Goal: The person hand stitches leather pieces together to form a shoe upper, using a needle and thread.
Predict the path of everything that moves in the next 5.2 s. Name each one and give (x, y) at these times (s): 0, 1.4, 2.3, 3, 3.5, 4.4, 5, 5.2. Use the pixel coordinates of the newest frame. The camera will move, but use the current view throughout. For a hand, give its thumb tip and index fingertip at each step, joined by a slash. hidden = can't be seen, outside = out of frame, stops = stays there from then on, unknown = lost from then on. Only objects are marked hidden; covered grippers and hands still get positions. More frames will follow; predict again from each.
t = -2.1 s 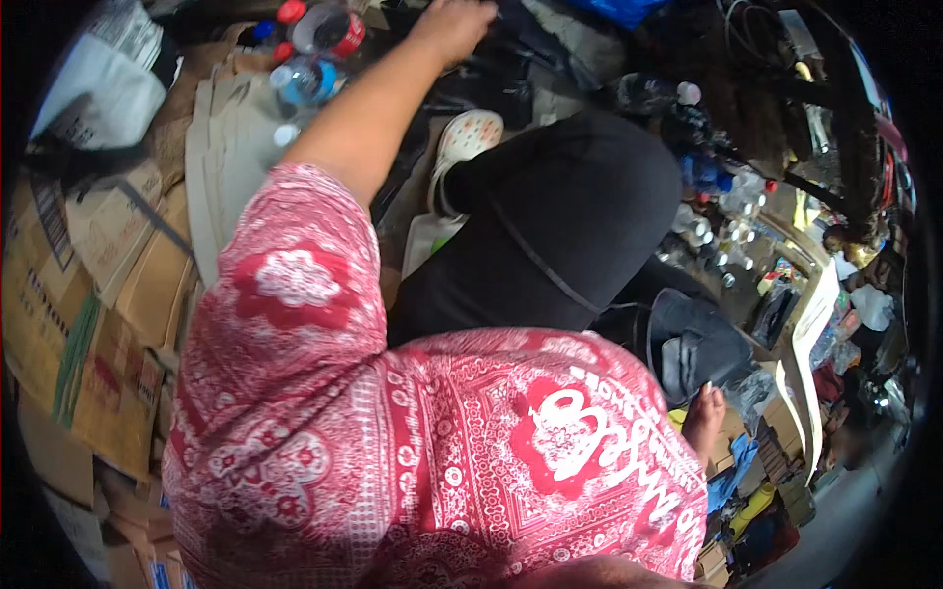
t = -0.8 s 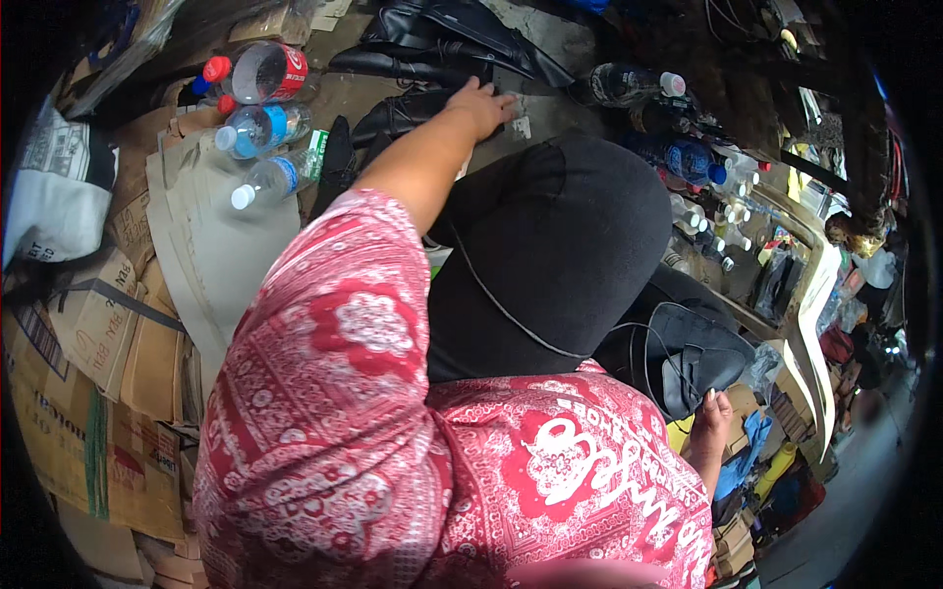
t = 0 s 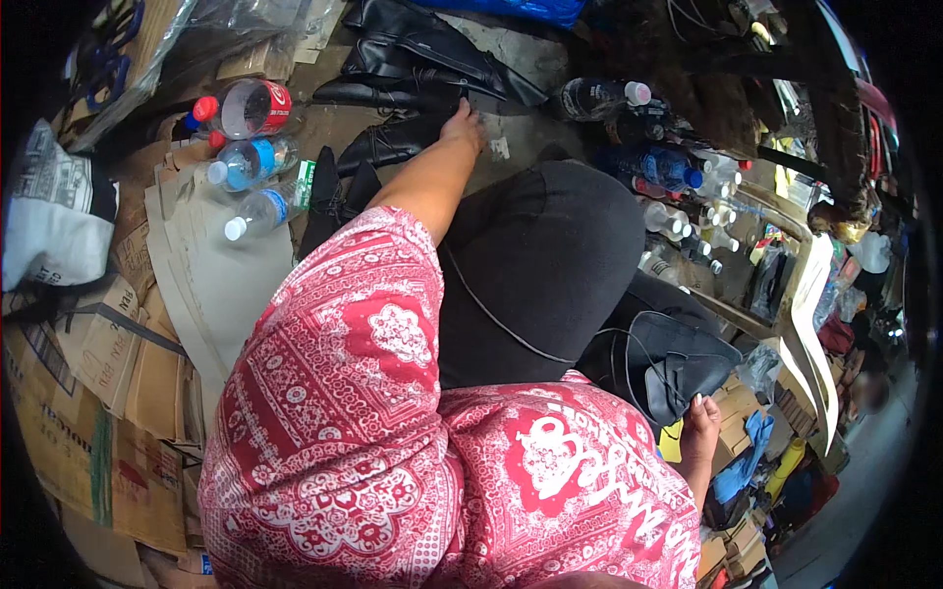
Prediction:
black leather shoe upper with loose stitching thread: (678, 365) (698, 326) (673, 392) (701, 319) (692, 346) (665, 413) (655, 410) (653, 417)
black leather shoe upper: (395, 140) (352, 212) (327, 216) (327, 216) (327, 216) hidden hidden hidden
black leather shoe upper: (389, 93) (389, 93) (355, 115) (369, 205) (378, 217) hidden hidden hidden
black leather shoe upper: (395, 60) (395, 60) (395, 60) (395, 60) (395, 60) (369, 136) (424, 96) (426, 121)
black leather shoe upper: (464, 56) (464, 56) (464, 56) (464, 56) (464, 56) (464, 56) (464, 56) (445, 85)
left hand: (472, 152)/(482, 142) (317, 282)/(321, 247) (453, 124)/(434, 89) (351, 232)/(354, 220) (388, 273)/(386, 268) (361, 123)/(372, 94) (418, 90)/(445, 73) (415, 94)/(456, 72)
right hand: (699, 396)/(698, 413) (721, 363)/(716, 378) (687, 424)/(685, 435) (715, 360)/(706, 354) (706, 377)/(700, 382) (682, 430)/(682, 444) (676, 431)/(679, 447) (675, 438)/(677, 453)

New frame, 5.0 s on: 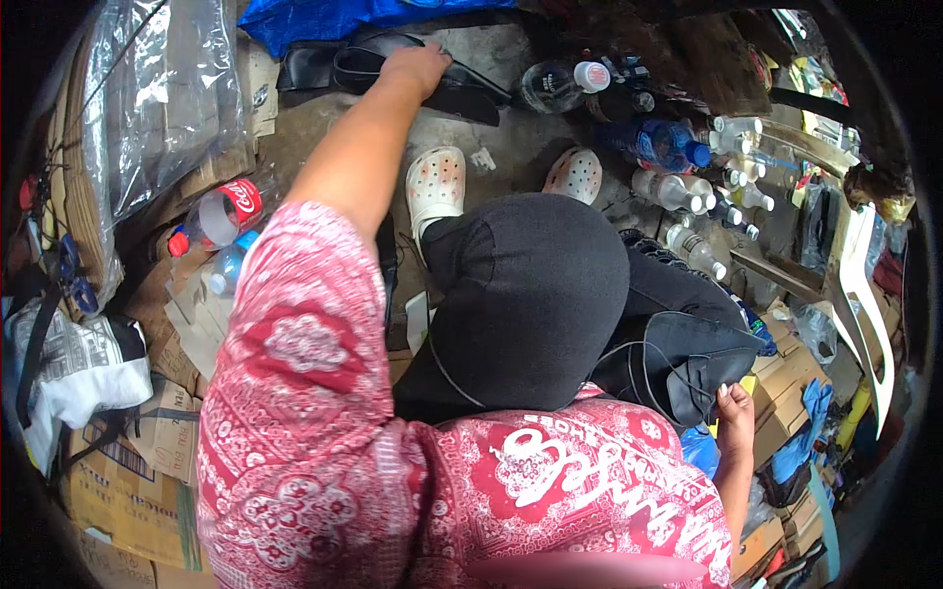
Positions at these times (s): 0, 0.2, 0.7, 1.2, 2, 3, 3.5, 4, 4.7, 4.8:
black leather shoe upper with loose stitching thread: (697, 365) (696, 373) (697, 364) (710, 322) (705, 352) (701, 313) (702, 273) (710, 251) (728, 253) (729, 251)
black leather shoe upper: (417, 85) (426, 107) (423, 132) (352, 250) hidden (380, 327) stops
black leather shoe upper: (446, 72) (435, 71) (431, 114) (343, 233) hidden (388, 312) stops
black leather shoe upper: (312, 68) (312, 68) (312, 68) (312, 68) (364, 73) (353, 144) (348, 262) (368, 259) stops
clear plastic bottle with white cap: (272, 301) (272, 301) (272, 301) (272, 301) (272, 301) (272, 301) (272, 301) (272, 301) (325, 275) (319, 281)
left hand: (421, 80)/(444, 60) (421, 84)/(455, 57) (430, 102)/(447, 85) (364, 184)/(347, 153) (370, 76)/(372, 53) (349, 132)/(334, 120) (345, 215)/(333, 210) (320, 247)/(311, 241) (324, 244)/(318, 243) (317, 239)/(303, 235)
right hand: (720, 387)/(724, 404) (718, 394)/(722, 411) (718, 387)/(724, 406) (725, 355)/(726, 362) (727, 372)/(726, 388) (721, 347)/(721, 358) (732, 305)/(732, 322) (744, 285)/(743, 303) (761, 284)/(765, 306) (761, 282)/(766, 306)

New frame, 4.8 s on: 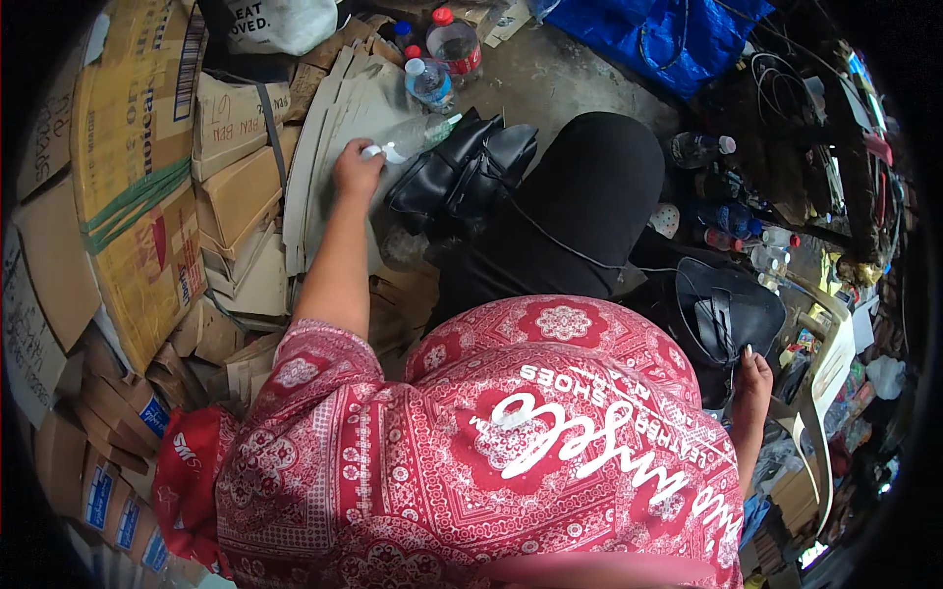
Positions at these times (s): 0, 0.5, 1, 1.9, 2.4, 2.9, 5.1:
black leather shoe upper with loose stitching thread: (728, 312) (713, 337) (713, 345) (711, 336) (737, 266) (739, 257) (710, 223)
clear plastic bottle with white cap: (411, 141) (508, 48) (490, 54) (476, 59) (529, 18) stops
sewing needle with black thread: hidden hidden hidden hidden (740, 330) (715, 296) hidden
left hand: (379, 153)/(368, 143) (483, 46)/(482, 24) (460, 31)/(467, 23) (451, 33)/(464, 19) (726, 223)/(752, 204) (675, 290)/(696, 275) unknown
right hand: (749, 347)/(748, 369) (737, 371)/(734, 395) (737, 379)/(735, 403) (737, 371)/(736, 393) (761, 299)/(749, 318) (735, 265)/(734, 284) (722, 232)/(727, 234)

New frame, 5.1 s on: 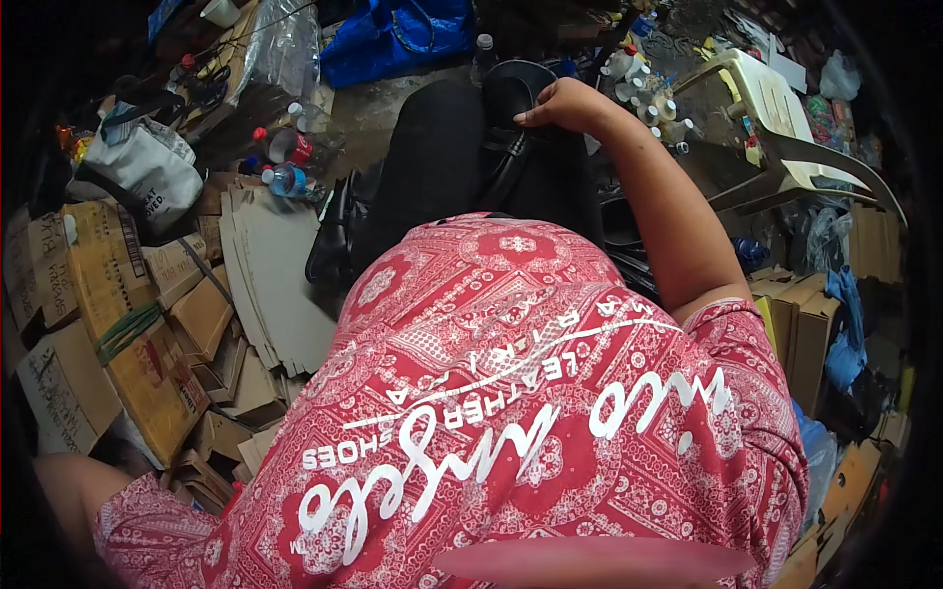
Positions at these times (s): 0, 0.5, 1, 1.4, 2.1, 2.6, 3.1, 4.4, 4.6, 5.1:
black leather shoe upper with loose stitching thread: (510, 130) (502, 122) (512, 117) (508, 119) (516, 114) (518, 114) (524, 117) (510, 108) stops
sewing needle with black thread: hidden hidden (555, 135) (511, 128) (523, 120) (527, 123) (532, 124) (525, 123) stops
sewing needle with black thread: hidden hidden hidden hidden hidden hidden hidden (480, 122) (505, 114) (509, 121)
right hand: (518, 126)/(540, 122) (527, 132)/(546, 130) (568, 138)/(562, 135) (537, 137)/(537, 119) (559, 132)/(543, 119) (559, 134)/(544, 121) (561, 133)/(544, 123) (551, 150)/(529, 125) (556, 144)/(533, 126) (556, 128)/(534, 121)

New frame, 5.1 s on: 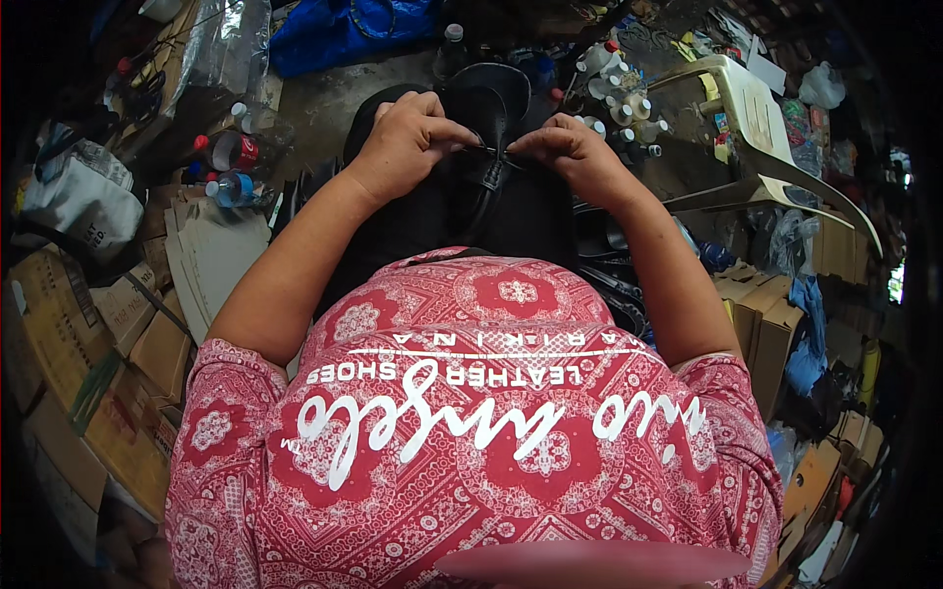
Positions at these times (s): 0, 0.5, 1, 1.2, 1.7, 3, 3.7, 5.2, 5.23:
left hand: (453, 144)/(472, 139) (454, 149)/(472, 145) (457, 157)/(475, 146) (460, 157)/(467, 143) (483, 157)/(482, 145) (475, 147)/(476, 142) (480, 151)/(485, 151) (329, 160)/(328, 151) (293, 158)/(291, 148)
right hand: (540, 156)/(516, 148) (549, 163)/(514, 151) (529, 172)/(510, 150) (521, 167)/(509, 143) (508, 160)/(507, 150) (542, 154)/(538, 142) (654, 105)/(638, 106) (584, 173)/(574, 157) (600, 172)/(592, 155)

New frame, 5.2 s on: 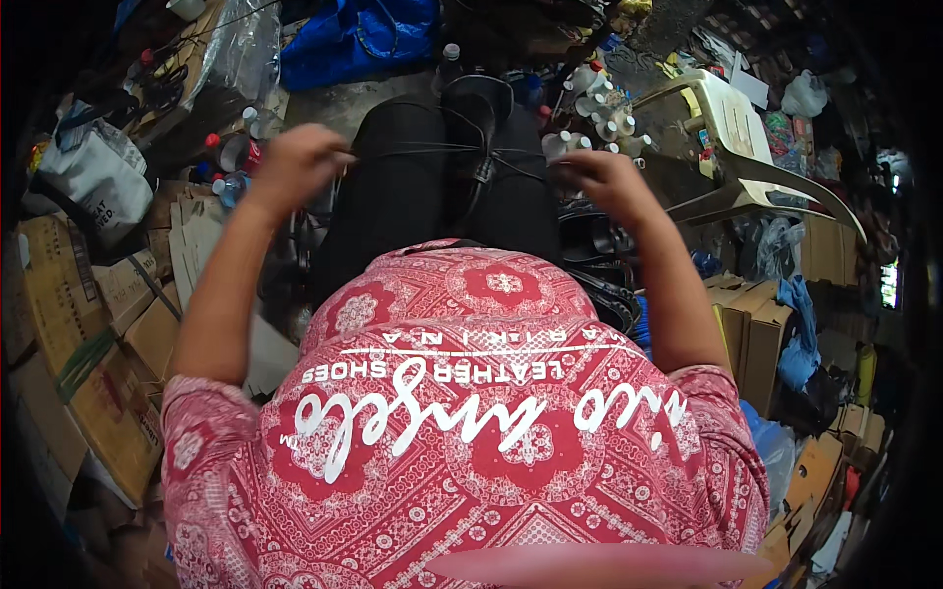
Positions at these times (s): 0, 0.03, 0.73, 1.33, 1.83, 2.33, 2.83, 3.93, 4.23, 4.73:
sewing needle with black thread: hidden hidden hidden hidden (513, 139) (498, 151) (499, 153) hidden hidden hidden
sewing needle with black thread: hidden hidden hidden hidden hidden hidden hidden hidden (425, 157) (410, 95)
left hand: (338, 156)/(337, 149) (303, 154)/(302, 145) (426, 158)/(438, 136) (269, 142)/(268, 155) (481, 140)/(494, 108) (481, 149)/(487, 127) (486, 149)/(494, 136) (474, 140)/(497, 115) (420, 175)/(443, 130) (390, 65)/(427, 77)
right hand: (571, 175)/(561, 161) (586, 176)/(578, 160) (537, 184)/(535, 162) (623, 179)/(625, 193) (538, 144)/(530, 132) (516, 158)/(508, 148) (515, 158)/(508, 149) (498, 157)/(500, 150) (508, 175)/(516, 160) (508, 162)/(518, 144)

